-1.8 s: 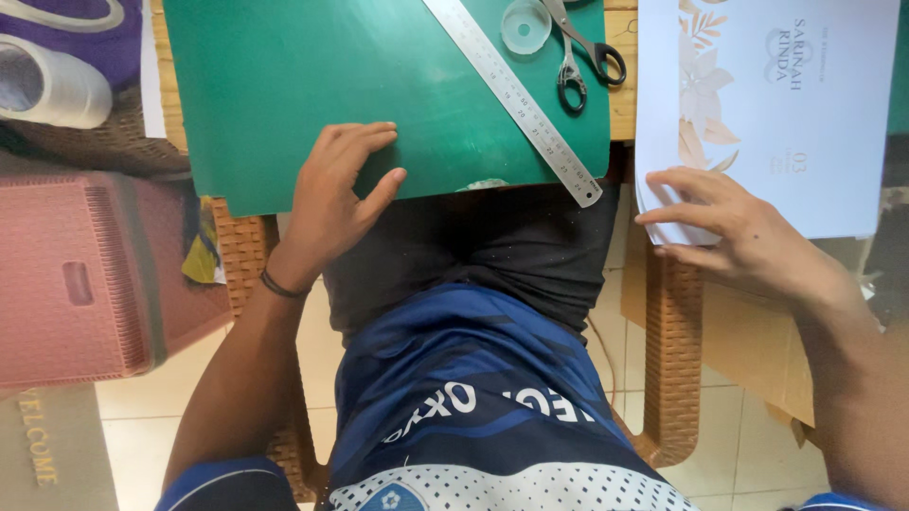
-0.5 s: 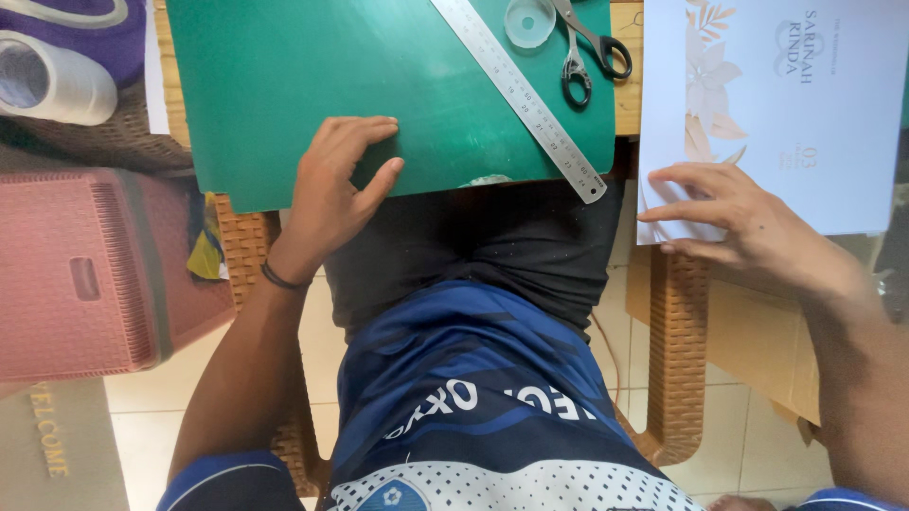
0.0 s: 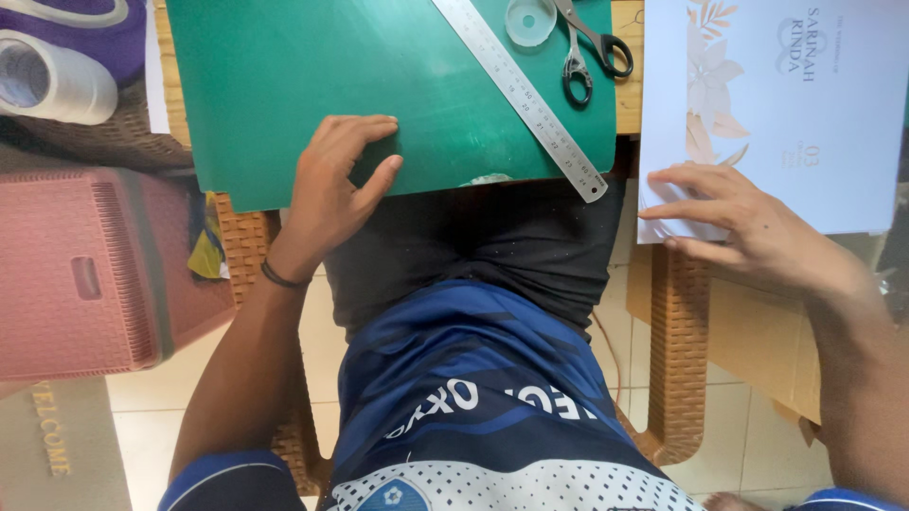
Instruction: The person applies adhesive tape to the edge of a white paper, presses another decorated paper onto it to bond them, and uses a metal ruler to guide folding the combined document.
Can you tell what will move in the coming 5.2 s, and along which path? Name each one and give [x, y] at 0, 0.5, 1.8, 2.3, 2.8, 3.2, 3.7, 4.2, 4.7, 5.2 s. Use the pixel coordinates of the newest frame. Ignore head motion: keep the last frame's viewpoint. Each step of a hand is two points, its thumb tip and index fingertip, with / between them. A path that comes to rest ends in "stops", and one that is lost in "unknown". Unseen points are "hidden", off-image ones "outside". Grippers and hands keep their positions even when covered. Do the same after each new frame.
white sheet with floral print on one side: [773, 106] [778, 105] [230, 230] [231, 214] [257, 198] [226, 202] [251, 165] stops
thin white tape roll: hidden hidden outside outside [397, 1] [446, 10] [474, 183] [467, 218] [488, 244] [493, 246]
left hand: [396, 160]/[392, 128] [396, 160]/[392, 128] [107, 258]/[114, 237] [66, 238]/[85, 214] [85, 232]/[86, 210] [63, 246]/[63, 229] [57, 189]/outside [340, 2]/[338, 10] outside outside
right hand: [672, 252]/[647, 219] [672, 223]/[697, 218] [510, 106]/[501, 109] outside [432, 67]/[436, 46] [472, 71]/[485, 50] [496, 243]/[487, 224] [481, 261]/[477, 207] [491, 226]/[482, 204] [496, 223]/[485, 204]

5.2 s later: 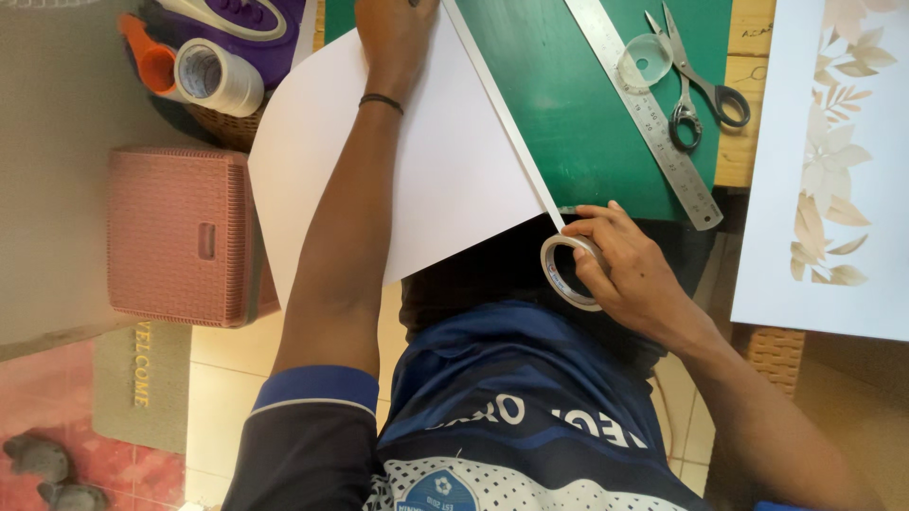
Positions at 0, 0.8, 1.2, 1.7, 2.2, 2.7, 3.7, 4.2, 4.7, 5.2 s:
white sheet with floral print on one side: [405, 163] [405, 163] [405, 163] [405, 163] [393, 165] [377, 167] [352, 168] [344, 169] stops
thin white tape roll: [574, 271] [574, 271] [573, 272] [563, 249] [570, 251] [567, 217] [565, 195] [564, 197] [553, 199] [543, 204]
black-handled scissors: [690, 82] [690, 82] [690, 82] [690, 82] [690, 82] [693, 69] [653, 106] [607, 194] [652, 115] [672, 52]
right hand: [577, 251]/[570, 232] [580, 254]/[567, 236] [574, 257]/[561, 241] [568, 259]/[554, 229] [570, 259]/[559, 226] [676, 129]/[692, 100] [685, 149]/[669, 74] [656, 198]/[625, 171] [688, 154]/[690, 106] [563, 240]/[565, 242]

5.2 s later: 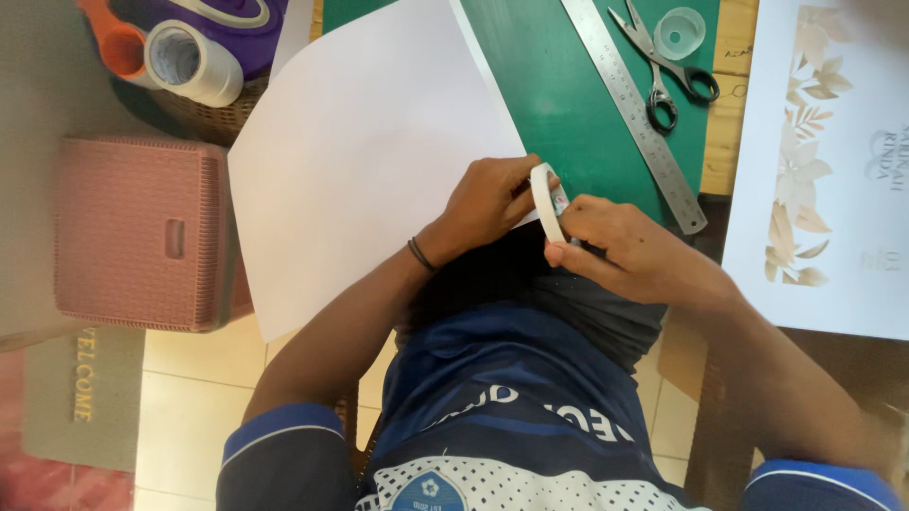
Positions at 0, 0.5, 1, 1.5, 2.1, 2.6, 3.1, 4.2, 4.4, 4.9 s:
white sheet with floral print on one side: [372, 156] [381, 154] [383, 153] [420, 158] stops
thin white tape roll: [550, 207] [594, 194] [568, 199] [537, 217] [531, 222] [558, 224] [562, 256] [569, 249] stops
left hand: [551, 182]/[543, 180] [538, 210]/[542, 194] [516, 238]/[514, 213] [520, 154]/[530, 156] [535, 169]/[534, 177] [456, 32]/[459, 41] outside outside/[412, 12] outside/[415, 8] [428, 4]/[410, 14]
right hand: [564, 244]/[563, 247] [567, 238]/[564, 218] [543, 246]/[546, 227] [547, 258]/[537, 249] [549, 262]/[535, 255] [553, 261]/[567, 197] [561, 245]/[559, 220] [565, 251]/[560, 230] stops

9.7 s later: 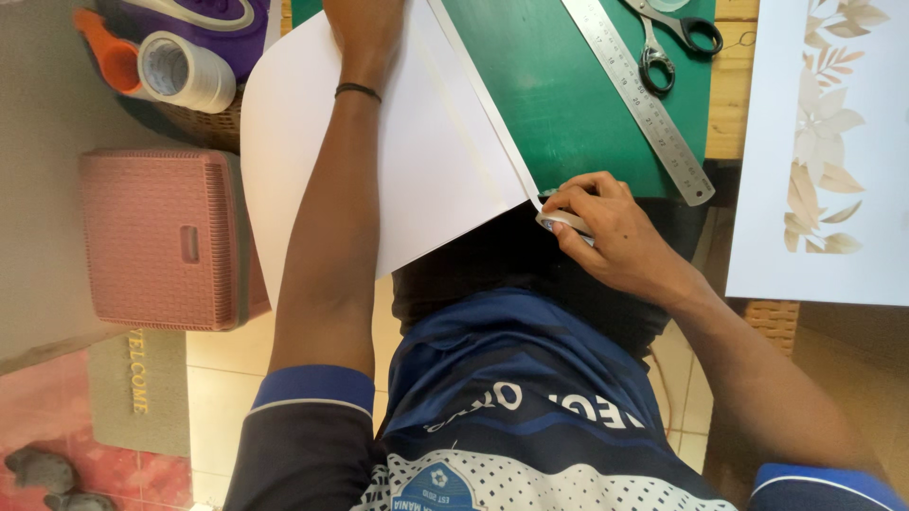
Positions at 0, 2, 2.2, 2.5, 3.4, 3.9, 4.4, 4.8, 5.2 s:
white sheet with floral print on one side: [389, 153] [389, 153] [389, 153] [354, 167] [324, 179] stops
second white paper sheet: [476, 108] [476, 108] [476, 108] [457, 89] [456, 81] [459, 72] [469, 51] [483, 58] [503, 53]
thin white tape roll: [565, 224] [557, 253] [548, 235] [540, 248] [548, 195] [539, 198] [521, 218] outside outside
black-handled scissors: [659, 28] [659, 28] [659, 28] [659, 28] [653, 70] [656, 121] [662, 40] stops
right hand: [556, 233]/[547, 215] [560, 237]/[550, 219] [555, 239]/[541, 206] [556, 235]/[550, 208] [710, 115]/[696, 48] [743, 128]/[703, 89] [579, 206]/[582, 181] outside [508, 109]/[499, 70]

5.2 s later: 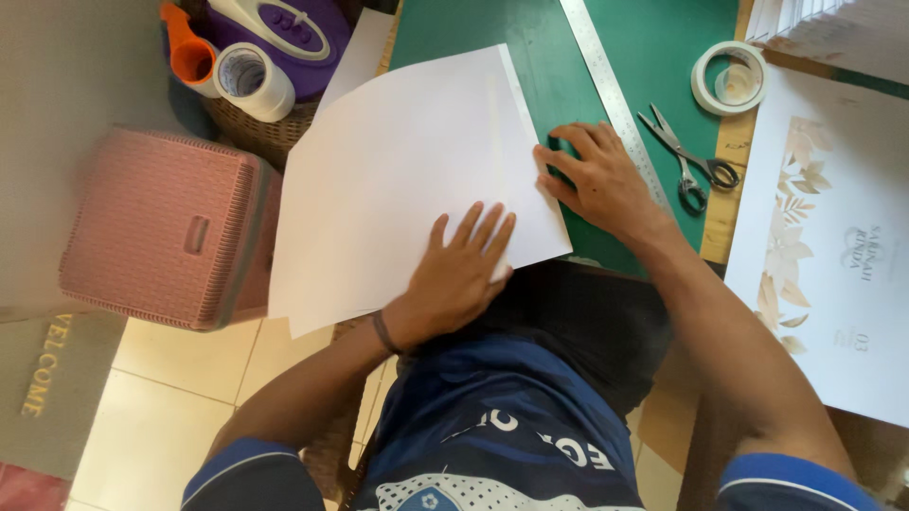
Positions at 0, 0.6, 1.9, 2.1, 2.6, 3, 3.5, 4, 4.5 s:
white sheet with floral print on one side: [405, 185] [436, 172] [727, 213] [739, 220] [742, 264] [741, 245] [518, 243] [514, 224] [520, 220]
second white paper sheet: [534, 142] [373, 301] [722, 48] [722, 79] hidden hidden hidden hidden hidden
metal ruler: [616, 114] [616, 114] [616, 114] [616, 114] [616, 114] [616, 114] [616, 114] outside [680, 96]
left hand: [506, 269]/[506, 209] [294, 258]/[309, 255] [494, 166]/[440, 104] [481, 176]/[420, 113] [381, 130]/[409, 128] [260, 76]/[327, 83] [413, 50]/[415, 64] [415, 44]/[424, 45] [474, 61]/[471, 42]
right hand: [541, 181]/[541, 151] [625, 262]/[617, 273] outside outside outside outside [625, 59]/[640, 70] [571, 17]/outside [507, 64]/[494, 52]

